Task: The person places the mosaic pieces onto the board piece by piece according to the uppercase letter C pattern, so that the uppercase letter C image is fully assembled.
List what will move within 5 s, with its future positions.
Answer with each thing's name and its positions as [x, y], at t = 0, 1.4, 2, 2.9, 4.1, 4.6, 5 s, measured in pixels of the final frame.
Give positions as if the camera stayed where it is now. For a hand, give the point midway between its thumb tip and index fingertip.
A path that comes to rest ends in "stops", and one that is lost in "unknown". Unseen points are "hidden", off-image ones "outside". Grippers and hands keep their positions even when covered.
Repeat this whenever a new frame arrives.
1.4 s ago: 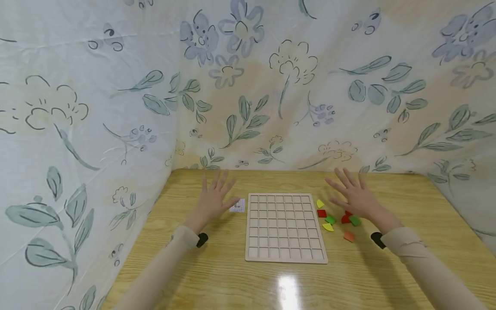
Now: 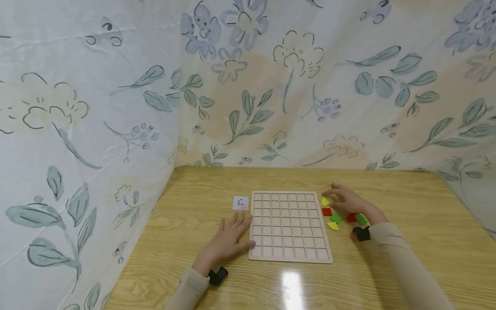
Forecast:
yellow quarter-circle mosaic piece: [325, 201] [326, 198] [320, 197] [301, 197] [275, 201] stops
right hand: [328, 201] [330, 199] [326, 198] [306, 198] [280, 203] stops

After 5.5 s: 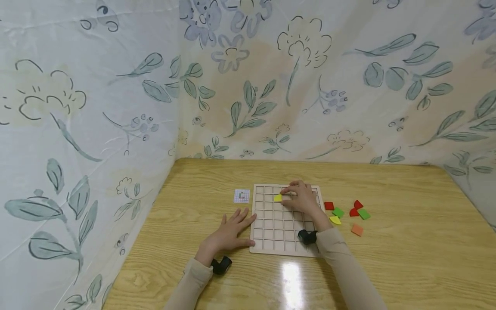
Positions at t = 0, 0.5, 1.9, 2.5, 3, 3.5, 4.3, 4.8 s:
red square mosaic piece: [329, 206] [329, 206] hidden [328, 206] [327, 204] [327, 203] [323, 197] [311, 197]
right hand: [283, 198] [288, 197] [325, 201] [333, 206] [331, 205] [331, 203] [326, 198] [314, 198]

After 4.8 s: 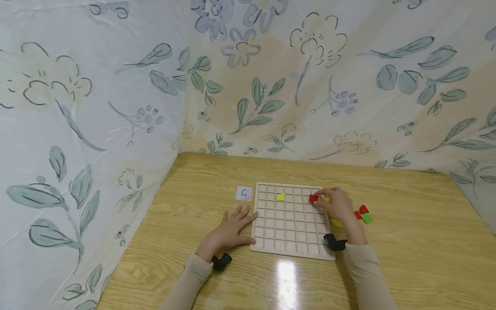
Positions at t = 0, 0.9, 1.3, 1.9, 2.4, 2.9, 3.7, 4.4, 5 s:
red square mosaic piece: [314, 198] [293, 197] [289, 197] stops
right hand: [317, 199] [297, 198] [293, 198] [292, 198] [293, 198] [301, 199] [325, 214] [339, 226] [343, 226]

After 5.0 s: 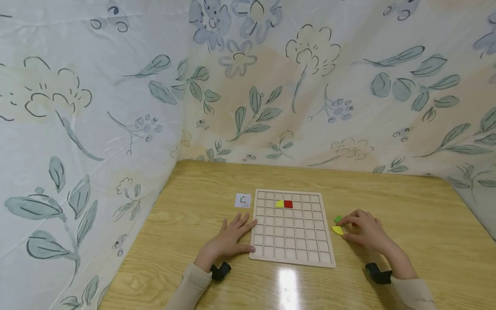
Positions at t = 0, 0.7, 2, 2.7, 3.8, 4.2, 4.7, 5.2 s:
yellow quarter-circle mosaic piece: [338, 230] [336, 227] [309, 212] [300, 210] stops
right hand: [342, 232] [342, 229] [313, 213] [304, 211] stops

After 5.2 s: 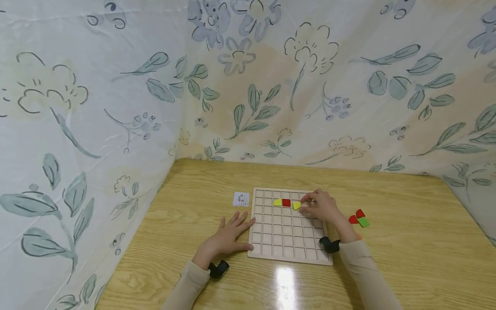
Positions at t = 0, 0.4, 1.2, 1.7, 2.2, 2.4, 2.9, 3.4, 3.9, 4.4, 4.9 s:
right hand: [302, 207] [300, 207] [298, 207] [298, 206] [299, 204] [299, 204] [302, 205] [312, 208] [330, 212] [341, 215] [342, 217]

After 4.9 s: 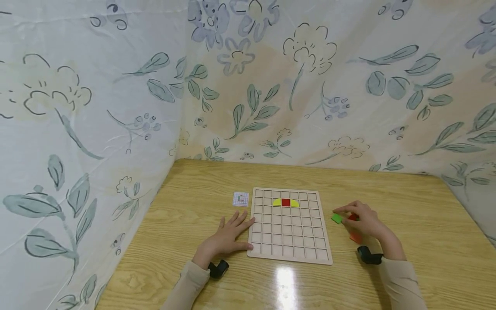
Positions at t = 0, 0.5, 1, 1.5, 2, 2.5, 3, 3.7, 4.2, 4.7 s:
green square mosaic piece: [337, 219] [337, 220] [335, 215] [327, 213] [313, 210] [301, 209] [291, 209] [280, 210] [275, 211] [276, 210]
right hand: [342, 217] [342, 219] [341, 216] [333, 215] [318, 212] [306, 211] [296, 211] [284, 212] [280, 212] [280, 213]

